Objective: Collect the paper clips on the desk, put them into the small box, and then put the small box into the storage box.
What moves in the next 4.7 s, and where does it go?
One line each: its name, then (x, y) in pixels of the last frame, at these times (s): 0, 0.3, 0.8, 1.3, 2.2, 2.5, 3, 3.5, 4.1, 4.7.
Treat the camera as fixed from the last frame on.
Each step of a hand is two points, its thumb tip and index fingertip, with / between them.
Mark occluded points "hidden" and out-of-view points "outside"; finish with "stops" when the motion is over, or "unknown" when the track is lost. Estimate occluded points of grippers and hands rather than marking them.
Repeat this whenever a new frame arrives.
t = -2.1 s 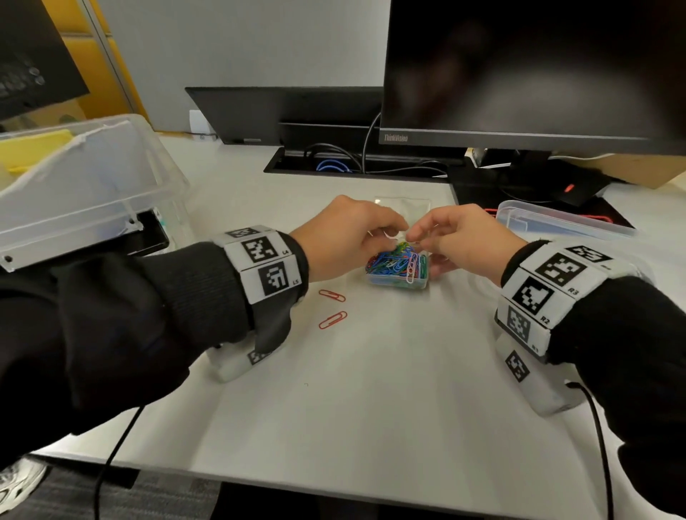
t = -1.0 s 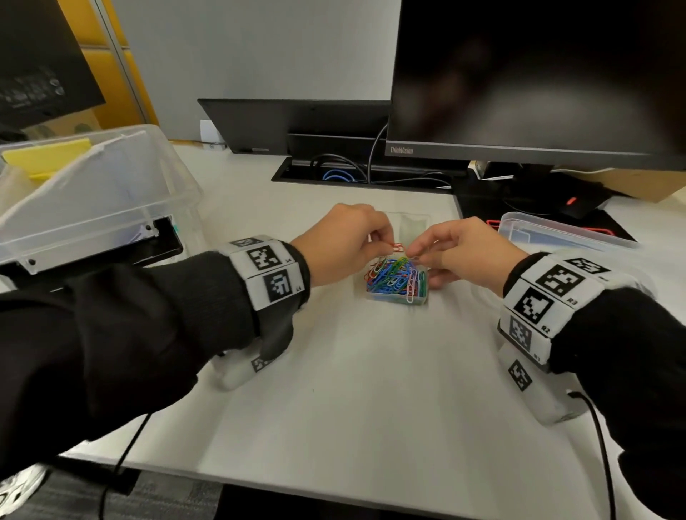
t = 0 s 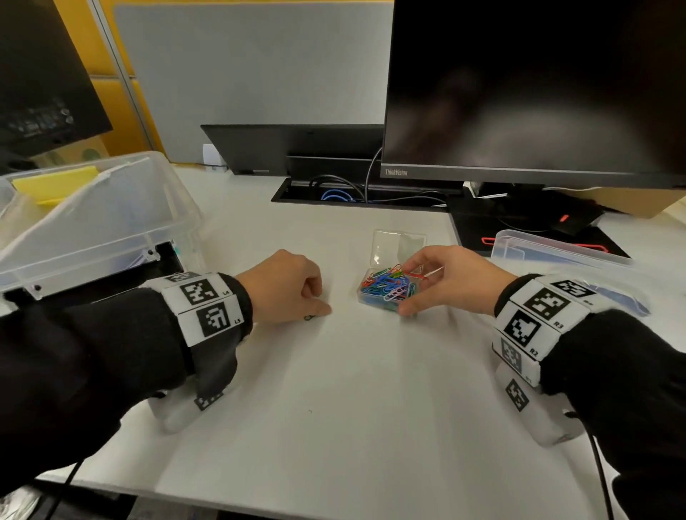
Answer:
small clear paper clip box: (389, 286) (388, 291) (388, 291) (388, 291) (388, 291) (386, 297) (390, 263) hidden hidden hidden
left hand: (329, 304)/(319, 296) (324, 296)/(318, 293) (333, 277)/(335, 279) (396, 274)/(394, 262) (387, 235)/(383, 236) (382, 284)/(372, 279) (390, 246)/(381, 231) unknown
right hand: (396, 311)/(399, 273) (406, 283)/(404, 274) (422, 279)/(410, 275) (404, 265)/(402, 259) (416, 270)/(404, 266) (385, 315)/(391, 288) (383, 289)/(395, 233) unknown

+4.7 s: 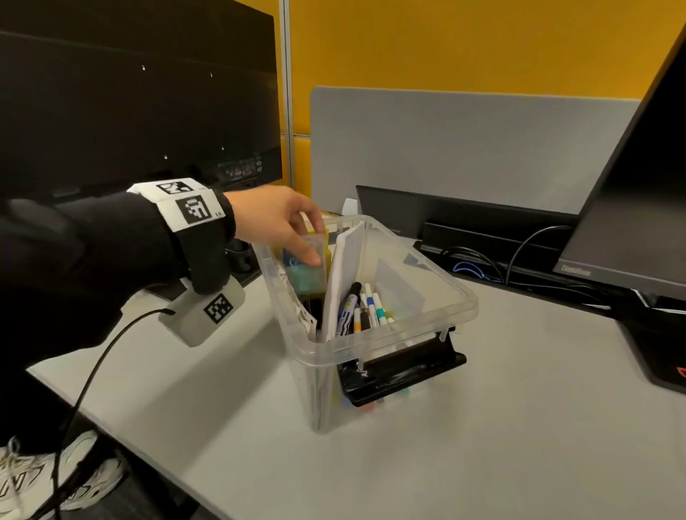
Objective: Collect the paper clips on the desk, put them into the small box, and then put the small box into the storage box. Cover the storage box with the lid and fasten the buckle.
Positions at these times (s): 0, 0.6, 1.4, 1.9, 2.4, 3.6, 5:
clear storage box lid with black handle: outside outside hidden hidden hidden (353, 246) (377, 271)
black storage box buckle: (403, 370) (403, 370) (403, 370) (403, 370) (403, 370) (403, 370) (414, 337)

